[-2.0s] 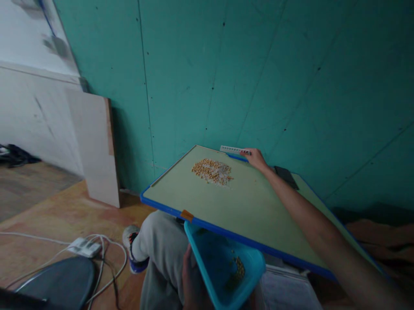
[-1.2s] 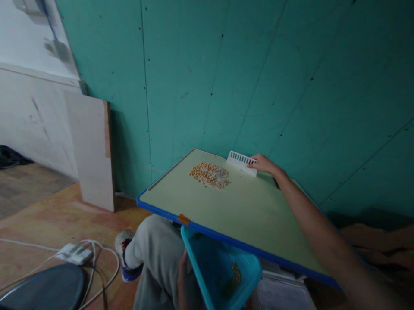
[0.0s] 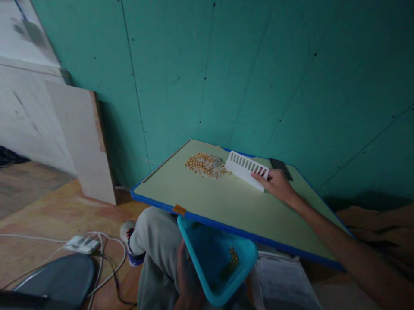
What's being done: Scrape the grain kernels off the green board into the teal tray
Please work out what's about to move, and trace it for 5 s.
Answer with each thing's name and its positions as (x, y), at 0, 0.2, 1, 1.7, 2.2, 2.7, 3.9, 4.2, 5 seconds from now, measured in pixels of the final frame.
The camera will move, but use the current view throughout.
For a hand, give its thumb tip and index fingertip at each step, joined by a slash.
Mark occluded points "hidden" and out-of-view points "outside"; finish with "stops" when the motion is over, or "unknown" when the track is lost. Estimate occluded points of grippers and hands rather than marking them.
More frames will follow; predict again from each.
white slotted plastic scraper: (246, 171) (246, 172) (246, 177) (247, 178) (247, 178) (245, 182) (242, 180) (239, 181) (232, 184)
right hand: (252, 174)/(258, 184) (252, 175)/(258, 186) (251, 178)/(256, 188) (252, 179)/(256, 188) (255, 181)/(255, 187) (253, 183)/(255, 191) (247, 182)/(253, 193) (245, 184)/(250, 194) (240, 188)/(240, 196)

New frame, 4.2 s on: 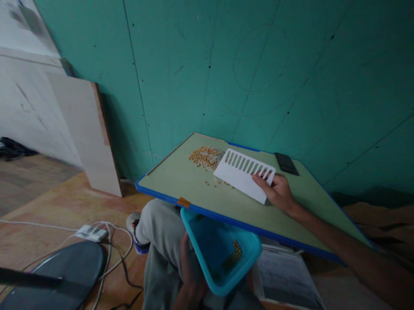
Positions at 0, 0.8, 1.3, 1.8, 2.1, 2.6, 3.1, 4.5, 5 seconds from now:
white slotted plastic scraper: (244, 175) (236, 178) (231, 178) (225, 190) (226, 194) (230, 198) (218, 195) (214, 185) (212, 175)
teal plastic tray: (221, 250) (221, 249) (222, 248) (209, 237) (211, 240) (215, 243) (218, 242) stops
left hand: (197, 233)/(196, 237) (196, 231)/(199, 235) (195, 232)/(201, 230) (185, 229)/(194, 225) (190, 225)/(194, 225) (190, 226)/(196, 228) (192, 230)/(199, 226) (193, 228)/(197, 227) (193, 229)/(199, 229)
right hand: (251, 177)/(255, 187) (245, 181)/(245, 189) (240, 181)/(239, 190) (236, 197)/(238, 205) (237, 198)/(243, 209) (241, 202)/(241, 211) (244, 198)/(221, 194) (235, 193)/(218, 185) (229, 182)/(216, 178)

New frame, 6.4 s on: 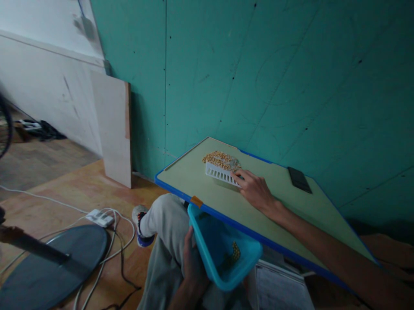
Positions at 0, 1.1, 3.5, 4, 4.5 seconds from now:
white slotted plastic scraper: (223, 174) (224, 178) (235, 179) (222, 169) (232, 153)
right hand: (241, 183)/(230, 174) (242, 186)/(230, 178) (246, 186)/(245, 194) (231, 173)/(229, 177) (239, 155)/(239, 160)

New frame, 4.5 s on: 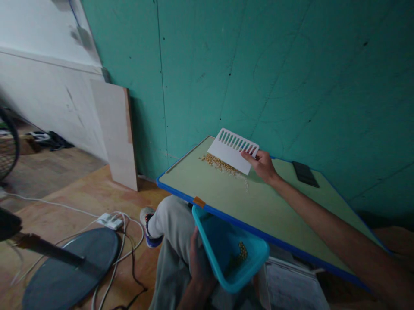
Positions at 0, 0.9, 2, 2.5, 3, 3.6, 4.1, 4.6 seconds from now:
white slotted plastic scraper: (233, 151) (223, 154) (218, 168) (220, 170) (215, 170) (212, 174) (209, 186) (212, 174)
teal plastic tray: (230, 248) (230, 248) (222, 242) (198, 233) (199, 233) stops
left hand: (204, 228)/(209, 234) (205, 226)/(210, 235) (197, 227)/(204, 226) (176, 228)/(186, 220) unknown
right hand: (240, 152)/(240, 158) (228, 155)/(228, 159) (226, 171)/(225, 173) (228, 175)/(227, 179) (224, 174)/(224, 182) (222, 179)/(221, 184) (220, 190)/(221, 198) (220, 183)/(219, 187)

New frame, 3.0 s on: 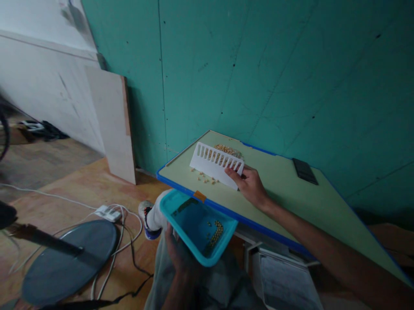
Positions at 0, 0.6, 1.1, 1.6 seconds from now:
white slotted plastic scraper: (217, 164) (214, 168) (211, 180) (213, 169)
right hand: (225, 169)/(225, 176) (223, 174)/(222, 178) (222, 185)/(222, 193) (222, 177)/(220, 181)

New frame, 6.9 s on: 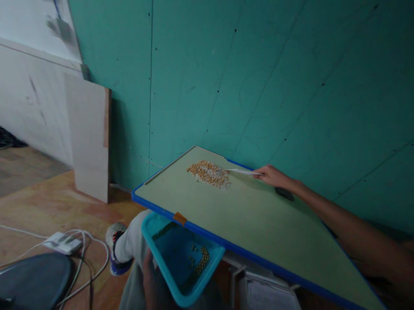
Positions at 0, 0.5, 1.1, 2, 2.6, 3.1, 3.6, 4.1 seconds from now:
white slotted plastic scraper: (245, 172) (248, 178) (254, 186) (258, 203) (263, 221) (251, 231) (236, 246) (243, 235)
teal plastic tray: hidden (183, 255) (184, 254) (217, 278) (222, 278) (224, 277) (216, 272) (212, 274)
right hand: (253, 177)/(250, 180) (257, 183)/(256, 188) (263, 192)/(260, 196) unknown

